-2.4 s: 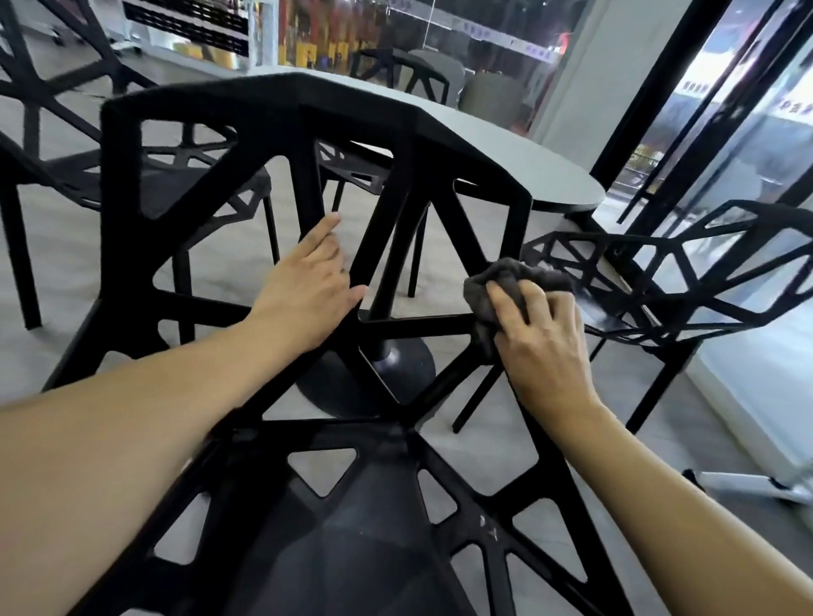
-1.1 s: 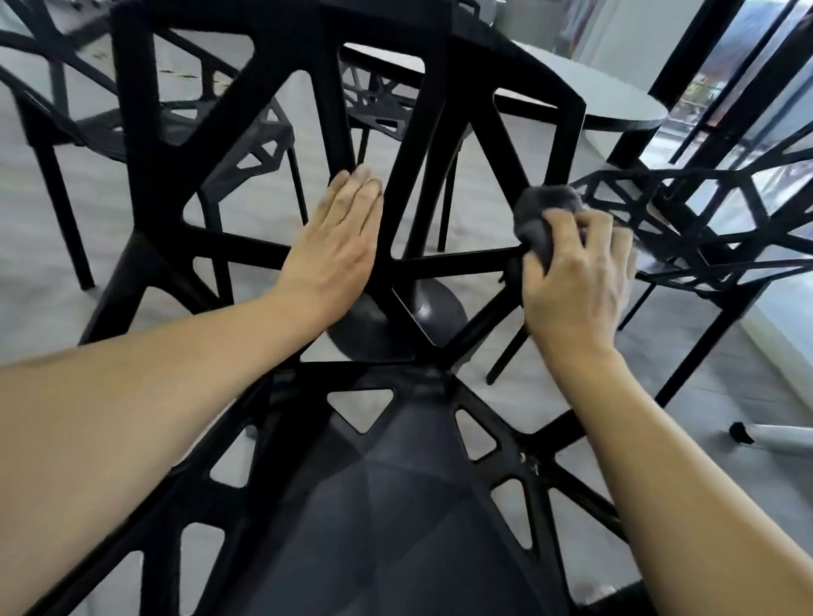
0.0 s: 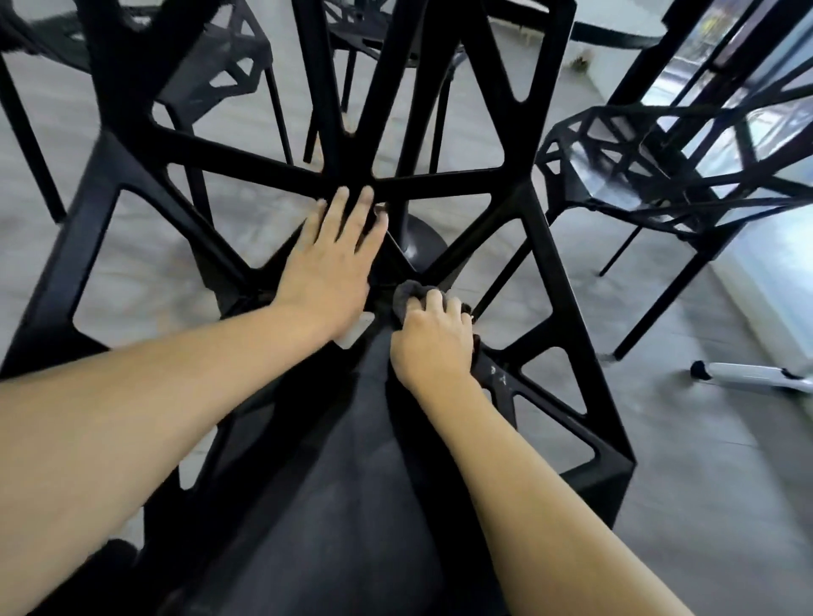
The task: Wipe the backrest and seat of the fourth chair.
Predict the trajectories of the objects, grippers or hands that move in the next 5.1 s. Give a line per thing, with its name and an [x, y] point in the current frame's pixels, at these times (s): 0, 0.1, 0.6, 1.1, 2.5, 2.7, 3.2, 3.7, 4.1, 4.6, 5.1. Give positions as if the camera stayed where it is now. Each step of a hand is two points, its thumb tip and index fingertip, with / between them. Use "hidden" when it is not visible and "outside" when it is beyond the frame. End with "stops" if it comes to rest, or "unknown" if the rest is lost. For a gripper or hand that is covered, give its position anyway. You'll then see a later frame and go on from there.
dark gray cleaning cloth: [422, 305] [418, 304] [503, 391] [456, 339] [566, 417] [586, 439] [696, 466] [599, 398] [641, 476] [650, 481] [533, 412]
left hand: [363, 268]/[374, 202] [372, 334]/[370, 281] [373, 386]/[361, 336] [372, 384]/[361, 335] [443, 435]/[432, 382] [448, 442]/[434, 387] [449, 440]/[433, 385] [454, 437]/[440, 383] stops
right hand: [411, 331]/[420, 308] [410, 333]/[416, 305] [503, 422]/[514, 412] [455, 362]/[456, 347] [566, 435]/[574, 427] [583, 450]/[590, 452] [733, 439]/[739, 417] [598, 383]/[636, 366] [659, 431]/[692, 429] [625, 511]/[649, 446] [537, 390]/[545, 370]

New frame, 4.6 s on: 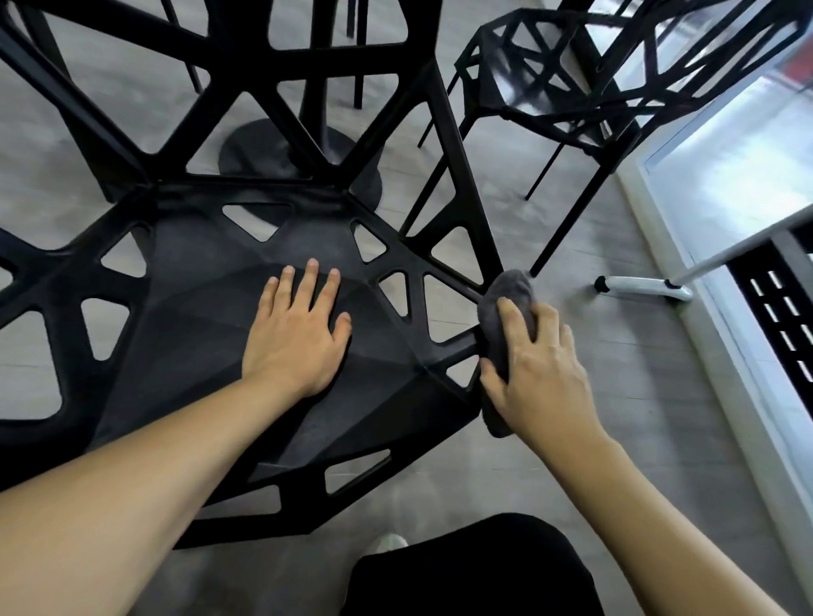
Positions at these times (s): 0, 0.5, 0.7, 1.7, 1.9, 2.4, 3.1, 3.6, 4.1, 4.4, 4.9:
dark gray cleaning cloth: [506, 337] [419, 293] [449, 301] [322, 384] [444, 362] [362, 369] [262, 342] [313, 438] [211, 458] [418, 392] [396, 368]
left hand: [344, 308]/[331, 263] [345, 310]/[332, 266] [345, 308]/[331, 265] [166, 393]/[191, 347] [153, 427]/[175, 380] [89, 518]/[110, 453] outside outside [108, 493]/[115, 421] [148, 479]/[123, 424] [152, 431]/[136, 419]
right hand: [485, 363]/[508, 309] [422, 273]/[430, 254] [445, 288]/[465, 268] [317, 406]/[323, 362] [417, 382]/[442, 348] [355, 358]/[381, 333] [239, 327]/[274, 295] [305, 434]/[338, 392] [204, 468]/[229, 415] [408, 403]/[436, 374] [389, 369]/[416, 337]

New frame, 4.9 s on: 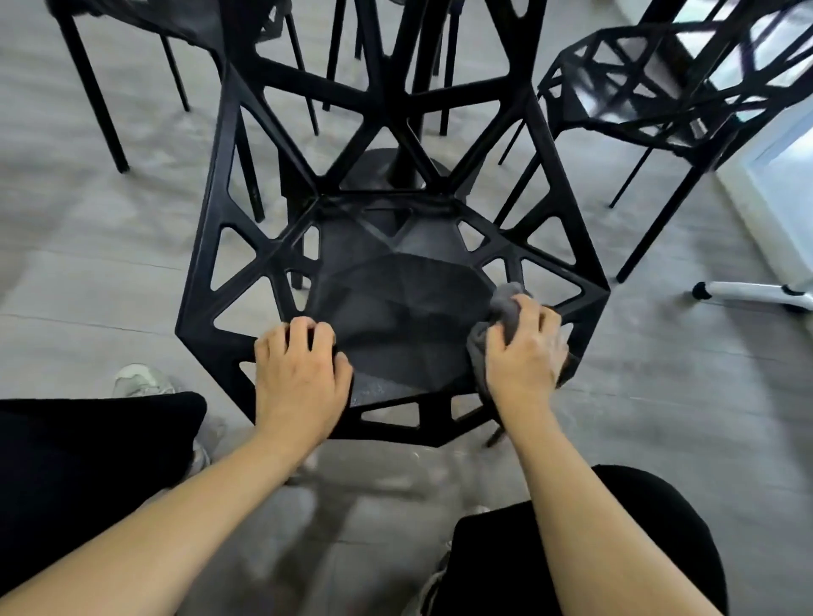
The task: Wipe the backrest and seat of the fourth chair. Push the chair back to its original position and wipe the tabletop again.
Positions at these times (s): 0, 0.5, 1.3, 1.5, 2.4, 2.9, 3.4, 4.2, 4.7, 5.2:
dark gray cleaning cloth: [499, 330] [458, 267] [338, 227] [400, 214] [422, 290] [375, 329] [285, 355] [375, 238] [363, 22] outside
left hand: [335, 354]/[322, 348] [374, 293]/[366, 262] [377, 294]/[367, 265] [373, 291]/[366, 263] [340, 304]/[350, 257] [226, 299]/[241, 244] [196, 308]/[187, 222] [265, 228]/[266, 208] [255, 50]/[263, 47] outside
right hand: [494, 329]/[515, 306] [447, 273]/[456, 247] [322, 214]/[323, 192] [395, 225]/[395, 200] [418, 293]/[420, 266] [374, 333]/[376, 302] [271, 383]/[280, 339] [370, 251]/[380, 217] [361, 34]/[373, 2] outside

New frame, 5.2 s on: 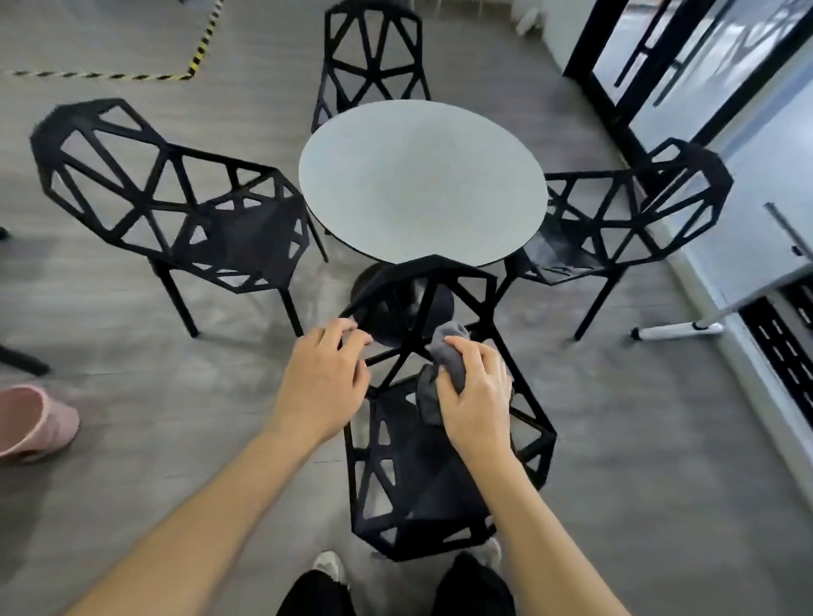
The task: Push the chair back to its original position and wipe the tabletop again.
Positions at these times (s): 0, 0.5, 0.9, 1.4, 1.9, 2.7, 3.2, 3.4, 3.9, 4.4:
dark gray cleaning cloth: [442, 366] [497, 358] [476, 341] [381, 311] [371, 316] [268, 445] [227, 515] [254, 561] [388, 586] [557, 547]
black geometric lattice chair: [432, 400] [432, 400] [432, 400] [432, 400] [428, 396] [388, 466] [355, 460] [353, 448] [357, 435] [420, 440]
left hand: [357, 362]/[363, 343] [400, 342]/[412, 321] [391, 287]/[409, 270] [405, 247]/[436, 267] [410, 268]/[434, 277] [329, 343]/[355, 348] [221, 378]/[242, 374] [197, 403]/[211, 396] [172, 503]/[183, 488] [353, 528]/[352, 530]
right hand: [442, 375]/[454, 343] [495, 365]/[510, 335] [470, 346]/[491, 324] [377, 310]/[400, 308] [358, 299]/[384, 297] [237, 445]/[266, 424] [185, 538]/[210, 501] [221, 581]/[235, 548] [365, 594]/[368, 574] [534, 550]/[533, 535]

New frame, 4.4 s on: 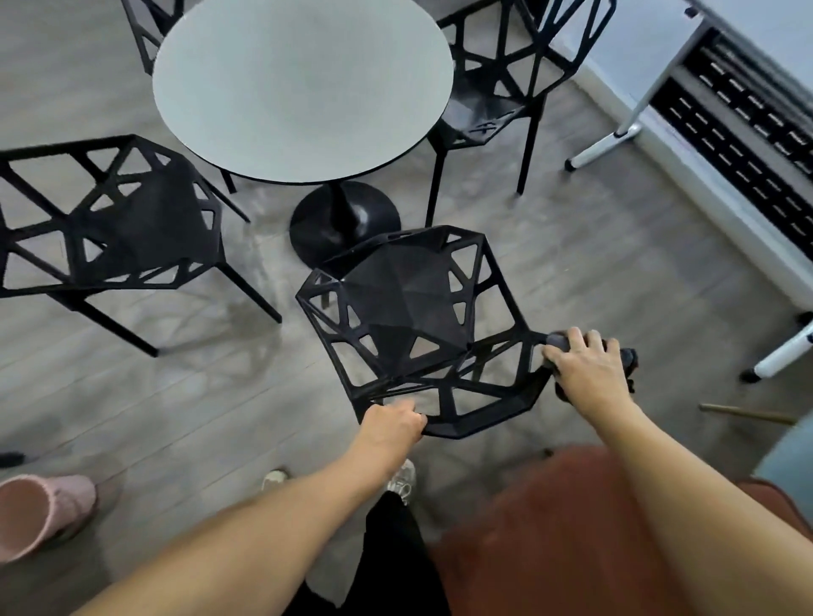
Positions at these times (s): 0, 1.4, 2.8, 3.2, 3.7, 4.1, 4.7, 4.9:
dark gray cleaning cloth: [582, 359] [466, 300] [389, 242] [328, 261] [316, 225] [266, 179] [165, 93] [66, 58]
black geometric lattice chair: [426, 340] [453, 335] stops
left hand: [410, 428]/[411, 431] [369, 332]/[371, 323] [335, 299]/[325, 278] [339, 299]/[328, 280] [313, 238]/[309, 232] [268, 185]/[268, 185] [124, 140]/[122, 131] [35, 64]/[44, 40]
right hand: [564, 371]/[559, 360] [456, 300]/[453, 270] [385, 241]/[390, 233] [327, 253]/[326, 248] [314, 219]/[319, 205] [272, 153]/[262, 139] [192, 44]/[179, 38] [79, 10]/[64, 1]

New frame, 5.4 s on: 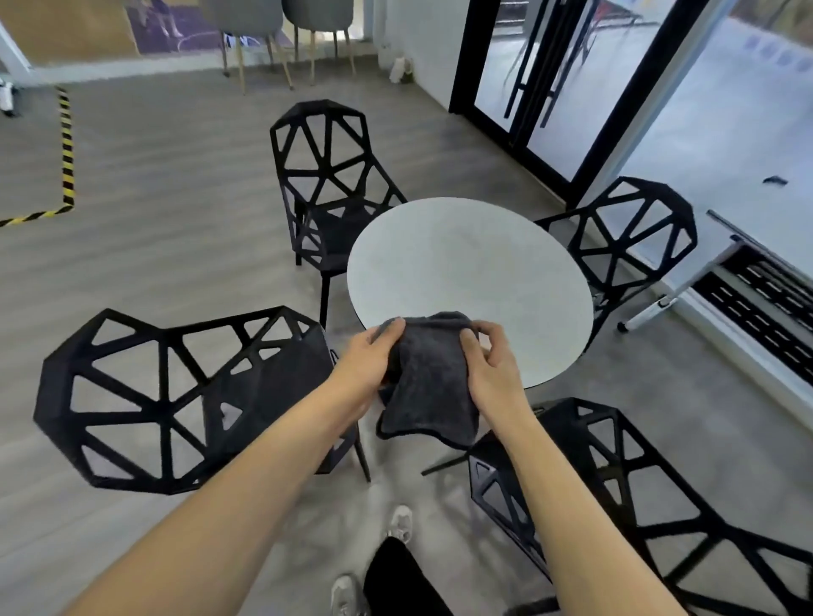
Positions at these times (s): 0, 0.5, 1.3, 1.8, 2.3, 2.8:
dark gray cleaning cloth: [429, 378] [414, 330] [409, 298] [406, 306] stops
left hand: [402, 318]/[414, 326] [417, 295]/[416, 299] [394, 290]/[397, 278] [387, 309]/[386, 298] [394, 312]/[403, 289] [383, 319]/[402, 291]
right hand: [461, 329]/[463, 318] [421, 327]/[428, 321] [425, 298]/[435, 285] [428, 324]/[434, 303] [428, 310]/[423, 290] [413, 322]/[421, 302]

